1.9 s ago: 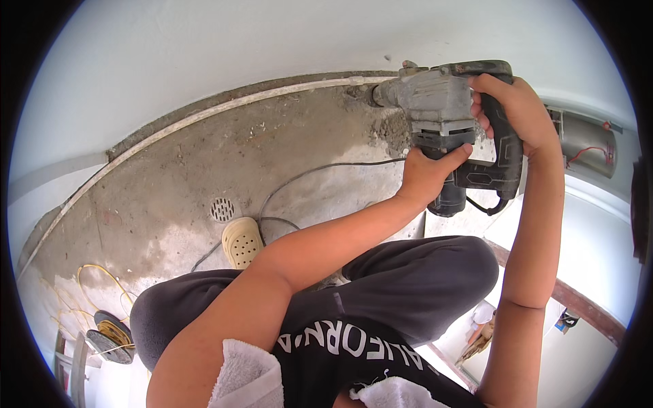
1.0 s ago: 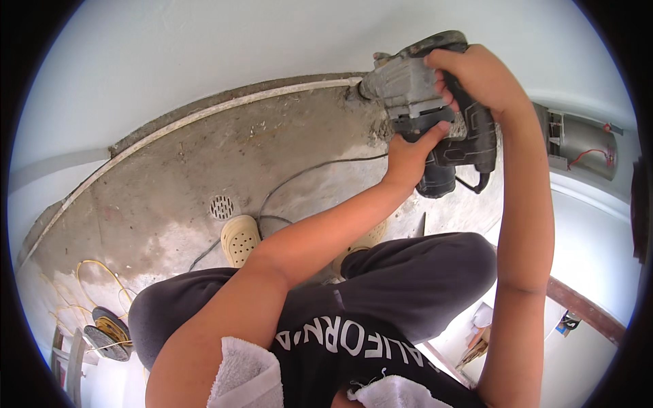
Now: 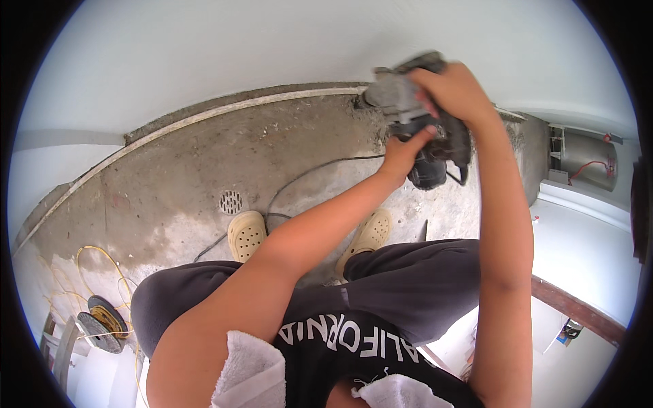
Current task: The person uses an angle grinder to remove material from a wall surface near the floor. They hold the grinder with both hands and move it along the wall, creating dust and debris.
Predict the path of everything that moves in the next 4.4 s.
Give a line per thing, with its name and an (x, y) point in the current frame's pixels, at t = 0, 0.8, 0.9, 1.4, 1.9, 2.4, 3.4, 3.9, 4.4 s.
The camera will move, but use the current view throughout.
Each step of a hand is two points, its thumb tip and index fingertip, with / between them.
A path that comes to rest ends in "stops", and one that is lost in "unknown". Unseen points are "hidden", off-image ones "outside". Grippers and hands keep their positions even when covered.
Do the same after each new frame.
grey and black rotary hammer: (416, 114) (449, 137) (442, 132) (427, 97) (413, 85) (400, 83) (392, 114) (395, 147) (407, 138)
left hand: (428, 128)/(425, 124) (465, 170)/(450, 164) (462, 163)/(449, 161) (450, 116)/(438, 116) (433, 97)/(425, 95) (416, 91)/(415, 94) (401, 120)/(401, 115) (390, 159)/(388, 153) (403, 155)/(394, 149)
right hand: (412, 76)/(427, 99) (489, 111)/(486, 121) (481, 104)/(480, 115) (438, 57)/(453, 84) (406, 40)/(422, 61) (375, 38)/(399, 56) (370, 79)/(385, 95) (393, 123)/(398, 125) (434, 103)/(425, 112)

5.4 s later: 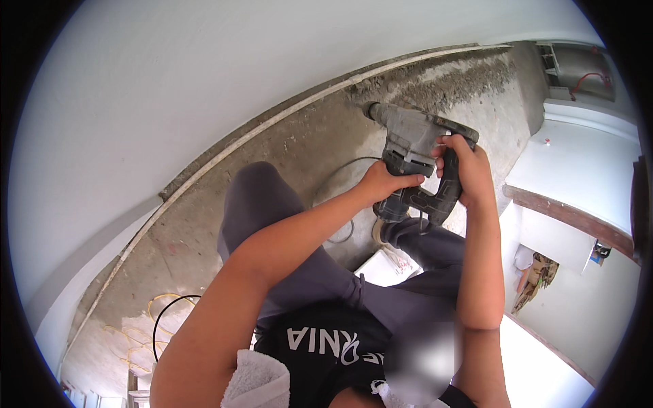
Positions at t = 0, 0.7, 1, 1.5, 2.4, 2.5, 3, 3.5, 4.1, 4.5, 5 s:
grey and black rotary hammer: (413, 153) (411, 132) (410, 132) (411, 140) (401, 144) (399, 147) (392, 137) (417, 142) (399, 124) (405, 119) (399, 120)
left hand: (419, 184)/(412, 174) (424, 151)/(419, 150) (423, 151)/(416, 150) (421, 159)/(414, 156) (407, 167)/(405, 159) (405, 170)/(403, 161) (399, 155)/(395, 149) (428, 166)/(418, 159) (414, 144)/(406, 139) (417, 139)/(408, 135) (413, 133)/(404, 128)
right hand: (447, 138)/(439, 143) (432, 100)/(432, 116) (432, 101)/(432, 117) (434, 117)/(434, 127) (423, 126)/(421, 144) (422, 131)/(421, 146) (410, 120)/(409, 131) (445, 116)/(443, 126) (418, 90)/(422, 107) (425, 88)/(427, 106) (415, 82)/(417, 103)

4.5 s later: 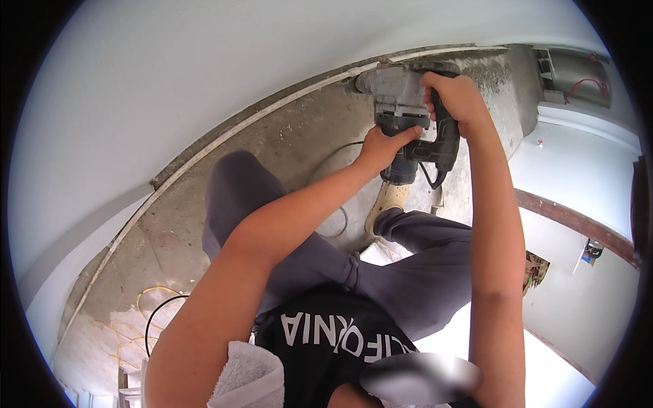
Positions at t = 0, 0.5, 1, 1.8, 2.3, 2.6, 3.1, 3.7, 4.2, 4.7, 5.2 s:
grey and black rotary hammer: (404, 110) (399, 111) (389, 108) (371, 118) (375, 71) (374, 70) (383, 91) (384, 64) (382, 64) (388, 60) (391, 56)
tan-backed sandpaper sheet: hidden hidden hidden hidden hidden (299, 390) (299, 390) (299, 390) (283, 392) (286, 394) outside
yellow wire: (148, 300) (148, 300) (148, 300) (148, 300) (148, 300) (148, 300) (148, 300) (148, 300) (308, 389) (309, 387) outside
left hand: (416, 131)/(406, 127) (412, 124)/(402, 120) (398, 117)/(393, 115) (358, 113)/(360, 116) (339, 92)/(355, 109) (353, 71)/(361, 86) (380, 92)/(379, 102) (391, 61)/(394, 73) (388, 61)/(391, 75) (398, 53)/(401, 66) (405, 50)/(407, 62)
right hand: (426, 80)/(427, 98) (417, 74)/(418, 95) (405, 72)/(405, 79) (391, 68)/(385, 85) (382, 48)/(370, 47) (380, 20)/(372, 19) (405, 40)/(407, 45) (289, 375)/(299, 397) (290, 367)/(303, 374) (293, 366)/(297, 369) outside

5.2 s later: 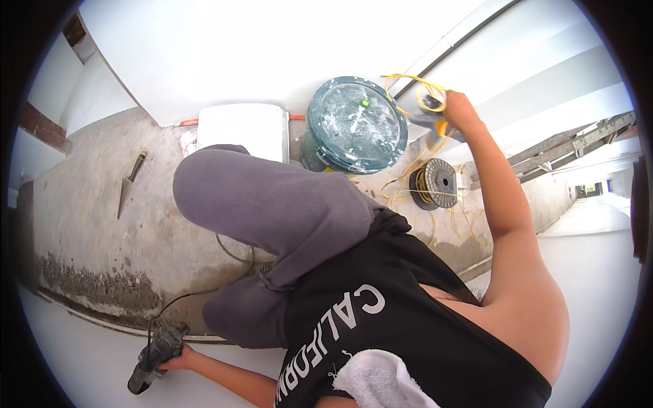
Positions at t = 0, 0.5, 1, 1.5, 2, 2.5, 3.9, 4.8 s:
grey and black rotary hammer: (157, 356) (154, 351) (156, 358) (155, 345) (156, 349) (154, 348) (170, 379) (177, 376)
teal paint bucket with lid: (353, 126) (353, 126) (353, 126) (353, 126) (353, 126) (353, 126) (352, 124) (310, 182)
tan-backed sandpaper sheet: (426, 110) (383, 201) (383, 201) (383, 201) (383, 201) (383, 201) (383, 201) hidden
yellow wire: (418, 94) (411, 174) (386, 181) stops
yellow-handled paintbrush: (443, 128) (412, 151) (429, 88) (241, 89) (185, 132) stops
green lollipop: (364, 103) (364, 103) (364, 103) (364, 103) (364, 103) (364, 103) (364, 103) (265, 119)
left hand: (150, 363)/(144, 347) (142, 358)/(138, 343) (150, 367)/(144, 351) (156, 349)/(151, 334) (154, 356)/(150, 341) (148, 352)/(145, 338) (164, 386)/(159, 364) (180, 381)/(169, 358)
right hand: (441, 106)/(446, 103) (413, 143)/(416, 147) (443, 75)/(446, 80) (259, 59)/(261, 67) (270, 59)/(272, 61) (349, 89)/(347, 89) (379, 84)/(379, 84) (261, 125)/(257, 118)

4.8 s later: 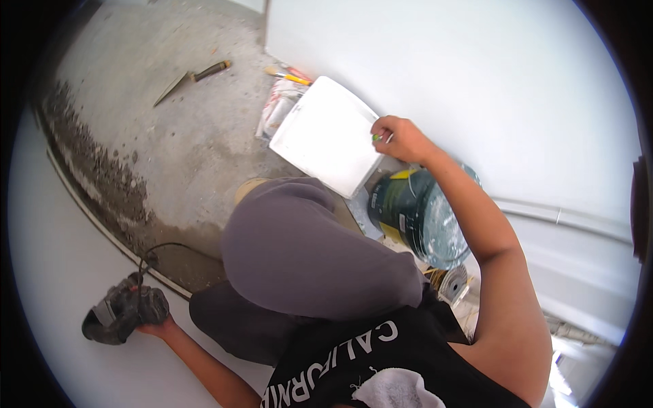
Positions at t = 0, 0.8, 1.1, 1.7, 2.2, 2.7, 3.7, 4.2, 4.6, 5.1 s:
grey and black rotary hammer: (124, 310) (163, 267) (164, 256) (138, 269) (126, 267) (128, 270) (139, 283) (132, 254) (108, 254) (108, 243)
green lollipop: (379, 138) hidden hidden hidden hidden (321, 139) stops
left hand: (125, 317)/(125, 287) (173, 246)/(173, 238) (169, 238)/(167, 235) (140, 249)/(139, 236) (125, 246)/(134, 236) (123, 258)/(131, 242) (132, 276)/(131, 260) (138, 228)/(148, 224) (104, 238)/(122, 226) (102, 229)/(127, 219)
right hand: (377, 146)/(376, 134) (133, 294)/(139, 277) (129, 273)/(137, 261) (114, 293)/(116, 280) (101, 292)/(100, 285) (106, 295)/(106, 288) (120, 309)/(120, 299) (104, 281)/(108, 269) (83, 282)/(80, 270) (80, 263)/(78, 255)

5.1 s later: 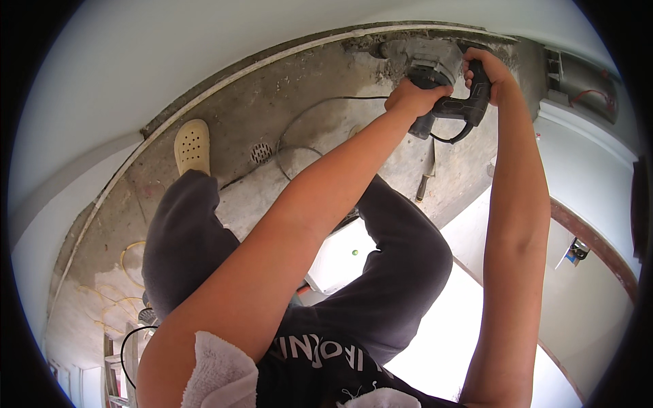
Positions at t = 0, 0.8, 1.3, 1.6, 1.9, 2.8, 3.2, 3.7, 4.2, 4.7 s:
grey and black rotary hammer: (434, 75) (418, 70) (330, 64) (329, 67) (335, 68) (396, 70) (385, 47) (385, 48) (394, 49) (394, 52)
left hand: (449, 95)/(417, 90) (433, 87)/(407, 81) (348, 71)/(352, 68) (324, 82)/(330, 79) (338, 82)/(342, 78) (413, 90)/(407, 79) (404, 57)/(400, 58) (402, 56)/(396, 60) (411, 62)/(401, 63) (411, 63)/(400, 65)
right hand: (463, 54)/(465, 59) (439, 43)/(440, 48) (292, 40)/(299, 43) (274, 62)/(277, 62) (289, 57)/(298, 59) (416, 38)/(415, 54) (385, 5)/(393, 14) (388, 5)/(394, 12) (405, 12)/(409, 16) (407, 13)/(410, 19)

